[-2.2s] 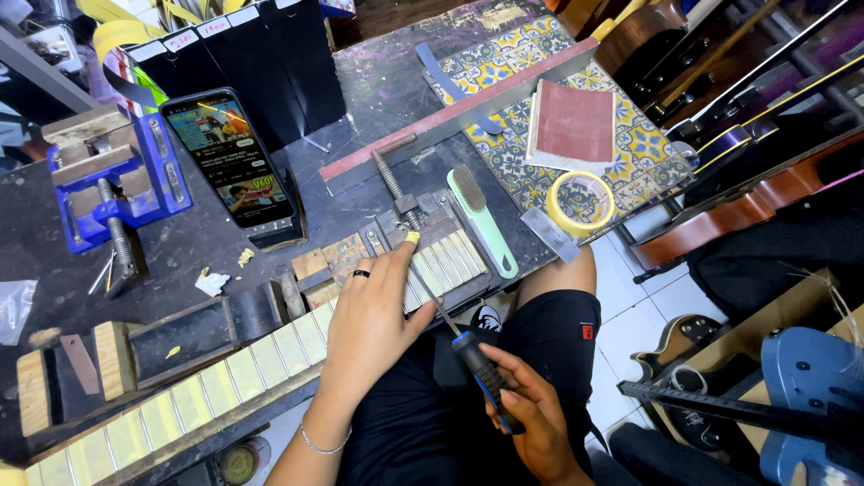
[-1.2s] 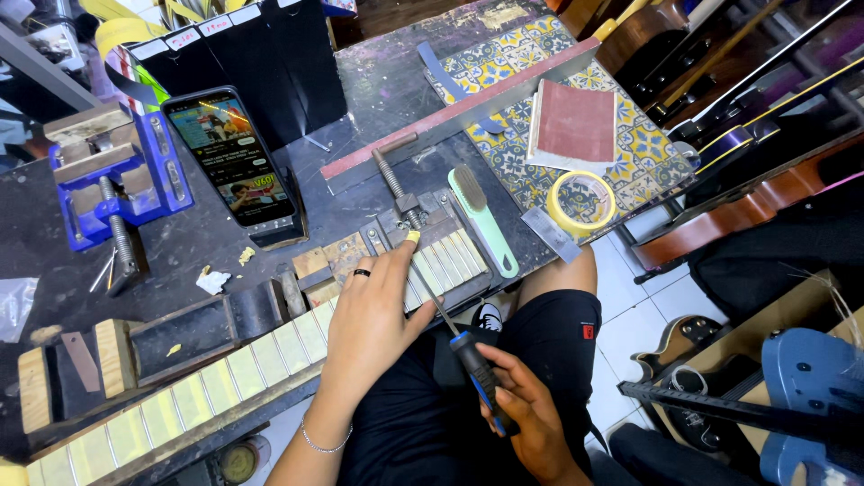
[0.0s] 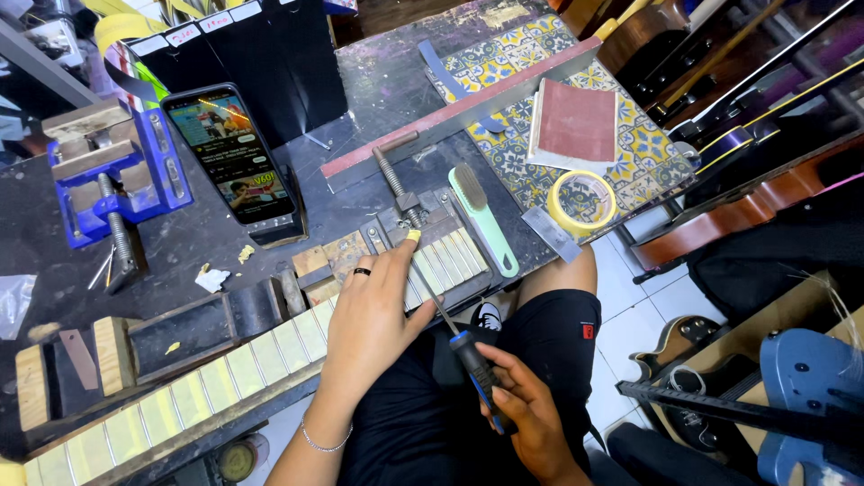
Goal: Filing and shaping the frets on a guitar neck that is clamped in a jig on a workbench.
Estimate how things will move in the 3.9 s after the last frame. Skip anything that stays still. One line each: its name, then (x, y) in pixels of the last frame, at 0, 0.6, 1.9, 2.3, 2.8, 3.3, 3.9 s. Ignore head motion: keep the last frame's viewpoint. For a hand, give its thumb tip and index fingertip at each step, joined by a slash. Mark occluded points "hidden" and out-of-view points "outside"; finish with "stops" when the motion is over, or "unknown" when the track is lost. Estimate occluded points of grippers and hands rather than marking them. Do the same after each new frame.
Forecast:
fret file with black and blue handle: (460, 340) (461, 340) (486, 343) (490, 354) (486, 358) (481, 347) (466, 322)
left hand: (431, 303)/(411, 245) (432, 303)/(412, 244) (436, 305)/(406, 242) (417, 307)/(406, 266) (410, 303)/(425, 284) (410, 297)/(421, 277) (399, 300)/(417, 266)
right hand: (494, 389)/(477, 346) (495, 388)/(476, 346) (517, 394)/(502, 346) (526, 401)/(506, 358) (515, 415)/(504, 359) (508, 404)/(499, 349) (486, 375)/(480, 323)

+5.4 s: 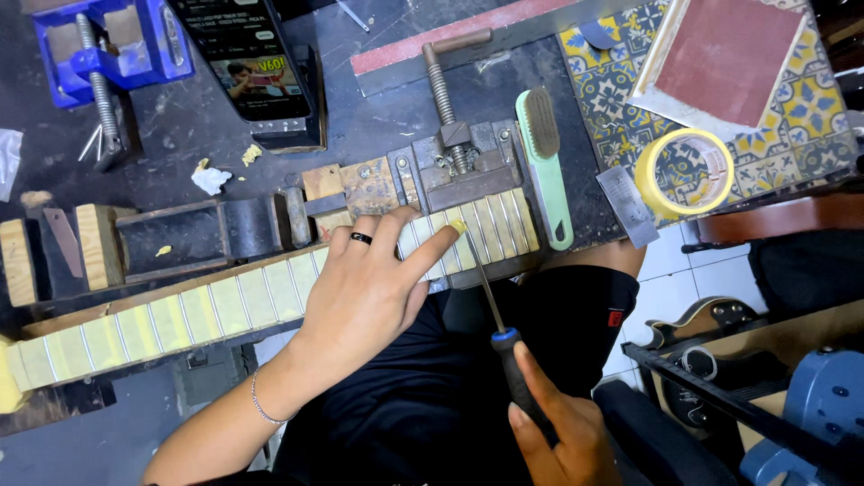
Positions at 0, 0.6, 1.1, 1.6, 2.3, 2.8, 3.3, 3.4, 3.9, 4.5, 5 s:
fret file with black and blue handle: (505, 339) (490, 290) (491, 287) (495, 295) (500, 318) (500, 298) (493, 288) (500, 314) (497, 305) (505, 322) (491, 300)
right hand: (514, 407)/(522, 347) (497, 363)/(503, 301) (502, 356)/(505, 296) (515, 365)/(512, 299) (513, 391)/(517, 329) (537, 361)/(517, 296) (522, 348)/(514, 288) (532, 375)/(520, 311) (529, 364)/(519, 302) (534, 387)/(525, 320) (510, 370)/(509, 302)

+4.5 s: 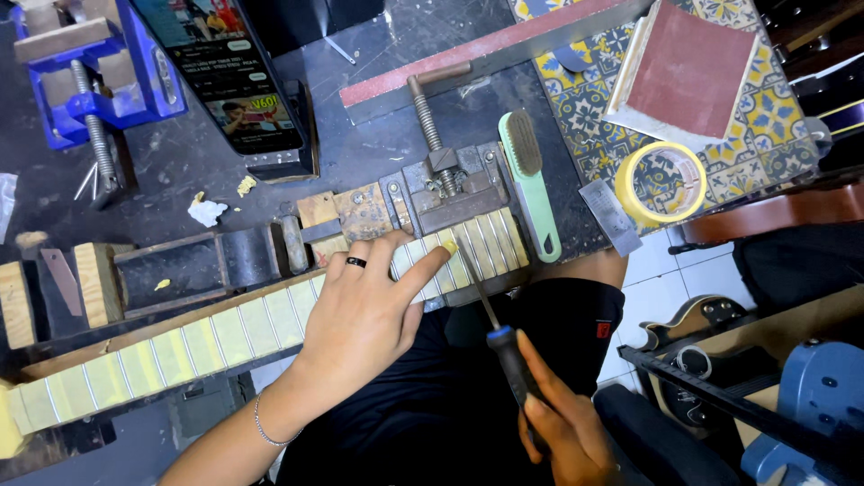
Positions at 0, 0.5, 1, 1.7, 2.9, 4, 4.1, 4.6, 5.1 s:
fret file with black and blue handle: (501, 336) (486, 315) (481, 301) (491, 333) (510, 367) (498, 353) (493, 323) (505, 337) (507, 382)
left hand: (408, 294)/(441, 253) (411, 289)/(442, 254) (409, 291)/(442, 252) (409, 294)/(442, 255) (407, 295)/(447, 274) (396, 305)/(450, 288) (410, 299)/(447, 285) (404, 303)/(425, 280) (400, 309)/(434, 297)
right hand: (532, 398)/(519, 333) (508, 383)/(503, 316) (502, 370)/(499, 304) (503, 404)/(507, 340) (531, 435)/(530, 371) (520, 420)/(515, 350) (522, 383)/(510, 320) (536, 400)/(526, 338) (533, 447)/(527, 381)

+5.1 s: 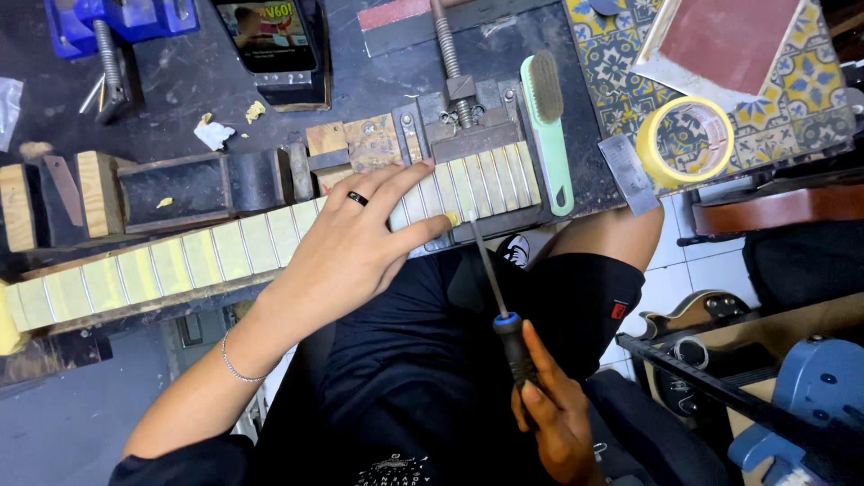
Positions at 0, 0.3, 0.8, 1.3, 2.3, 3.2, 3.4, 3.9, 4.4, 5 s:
fret file with black and blue handle: (508, 323) (502, 314) (498, 311) (501, 296) (497, 310) (485, 278) (486, 289) (476, 250) (477, 246) (493, 292)
left hand: (406, 234)/(442, 221) (402, 229)/(438, 221) (372, 217)/(438, 223) (363, 219)/(442, 224) (384, 223)/(441, 214) (394, 234)/(438, 193) (395, 232)/(437, 191) (395, 233)/(437, 188) stops
right hand: (530, 385)/(528, 325) (524, 379)/(522, 316) (524, 374)/(518, 315) (524, 357)/(521, 298) (511, 377)/(508, 318) (495, 347)/(499, 286) (497, 358)/(504, 297) (485, 318)/(492, 257) (489, 314)/(493, 251) (510, 360)/(512, 300)

